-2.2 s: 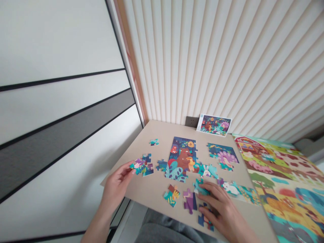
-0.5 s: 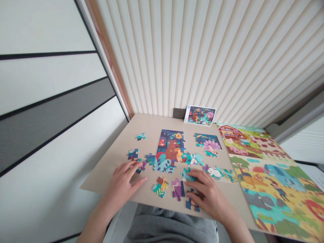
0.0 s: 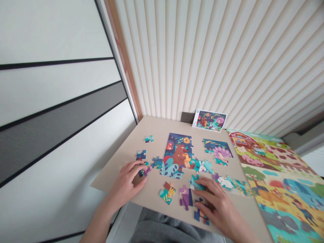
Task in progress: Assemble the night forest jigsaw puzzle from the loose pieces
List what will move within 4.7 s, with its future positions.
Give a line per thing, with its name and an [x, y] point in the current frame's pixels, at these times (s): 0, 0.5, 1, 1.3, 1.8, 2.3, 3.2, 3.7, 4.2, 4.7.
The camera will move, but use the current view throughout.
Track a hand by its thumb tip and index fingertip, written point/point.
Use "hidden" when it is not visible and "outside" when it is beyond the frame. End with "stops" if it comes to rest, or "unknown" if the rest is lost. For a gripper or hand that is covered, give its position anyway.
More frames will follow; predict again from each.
pink and teal floral puzzle piece: [145, 167] [145, 168] [138, 165] [132, 161] stops
purple edge puzzle piece: [186, 197] [186, 197] [186, 197] [186, 197] [186, 197] [186, 197] [185, 195] [194, 182] [195, 180] [234, 166]
left hand: [145, 177]/[148, 169] [146, 174]/[145, 163] [139, 172]/[137, 161] [134, 167]/[130, 158] [133, 167]/[130, 159] [132, 167]/[128, 159] [134, 167]/[130, 159] stops
right hand: [198, 202]/[194, 192] [199, 202]/[194, 192] [199, 202]/[193, 192] [199, 202]/[193, 192] [199, 201]/[194, 192] [200, 200]/[194, 192] [186, 208]/[181, 189] [194, 193]/[197, 172] [195, 191]/[198, 170] [235, 174]/[235, 157]

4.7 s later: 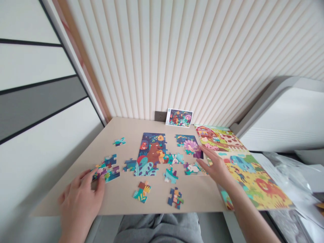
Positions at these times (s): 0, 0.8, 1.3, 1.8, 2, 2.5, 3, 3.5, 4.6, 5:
light teal puzzle piece: [171, 175] [171, 175] [171, 175] [171, 175] [171, 175] [171, 175] [171, 175] [171, 175] [181, 170] [180, 170]
right hand: [199, 160]/[199, 146] [199, 155]/[196, 147] [199, 155]/[194, 152] [198, 156]/[193, 152] [201, 152]/[196, 147] [201, 152]/[196, 150] [197, 184]/[193, 173] [195, 184]/[190, 175] [185, 177]/[181, 166] [185, 175]/[181, 165]

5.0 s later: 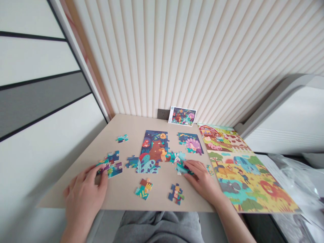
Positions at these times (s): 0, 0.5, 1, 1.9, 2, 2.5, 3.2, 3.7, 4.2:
light teal puzzle piece: [182, 168] [182, 168] [180, 167] [180, 172] [180, 172] [182, 171] [174, 178] [165, 184] [164, 179]
purple, green and blue edge puzzle piece: [115, 169] [115, 169] [115, 169] [115, 169] [115, 169] [115, 169] [116, 174] [134, 177] [172, 186]
left hand: [106, 172]/[103, 166] [106, 171]/[102, 166] [106, 171]/[102, 166] [105, 171]/[102, 166] [105, 171]/[102, 165] [102, 173]/[101, 163] [120, 177]/[115, 172] [128, 183]/[128, 177] [168, 197]/[171, 191]
right hand: [187, 174]/[183, 163] [187, 175]/[184, 163] [185, 175]/[182, 162] [186, 179]/[183, 167] [186, 179]/[184, 167] [187, 177]/[185, 167] [180, 187]/[177, 176] [172, 193]/[169, 179] [177, 197]/[176, 176]

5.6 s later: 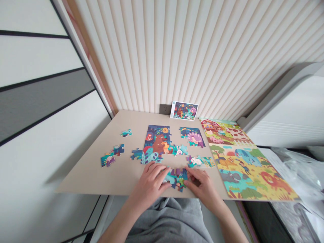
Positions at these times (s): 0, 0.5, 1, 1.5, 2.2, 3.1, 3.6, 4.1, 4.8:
purple, green and blue edge puzzle piece: [181, 175] [181, 176] [201, 157] [204, 154] [203, 152] [205, 156] stops
right hand: [185, 181]/[183, 168] [185, 182]/[184, 169] [206, 160]/[204, 150] [207, 151]/[205, 145] [205, 151]/[204, 145] [216, 148]/[212, 146] [205, 165]/[209, 154] [202, 166]/[205, 153] [202, 164]/[204, 155]

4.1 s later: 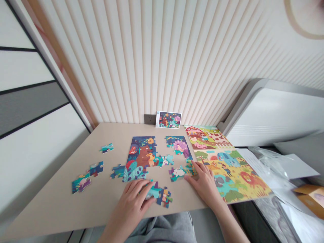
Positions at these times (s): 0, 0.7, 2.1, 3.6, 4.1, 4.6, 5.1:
left hand: [151, 196]/[154, 183] [151, 197]/[154, 184] [202, 203]/[194, 183] [202, 193]/[196, 178] [204, 195]/[196, 175] [204, 194]/[196, 174] [202, 192]/[196, 175]
right hand: [188, 175]/[190, 161] [188, 173]/[190, 162] [195, 174]/[191, 167] [195, 163]/[188, 160] [196, 164]/[189, 162] [198, 167]/[189, 166] [200, 165]/[189, 165]

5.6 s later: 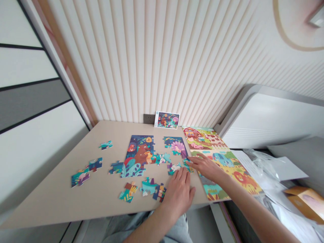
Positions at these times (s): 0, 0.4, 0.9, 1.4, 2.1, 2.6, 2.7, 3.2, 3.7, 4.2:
right hand: [196, 166]/[185, 164] [190, 166]/[185, 163] [187, 162]/[186, 162] [188, 163]/[184, 161] [188, 163]/[185, 164] [189, 164]/[185, 164] [189, 165]/[185, 164] [190, 165]/[185, 165] [192, 166]/[186, 166] [192, 168]/[186, 166]

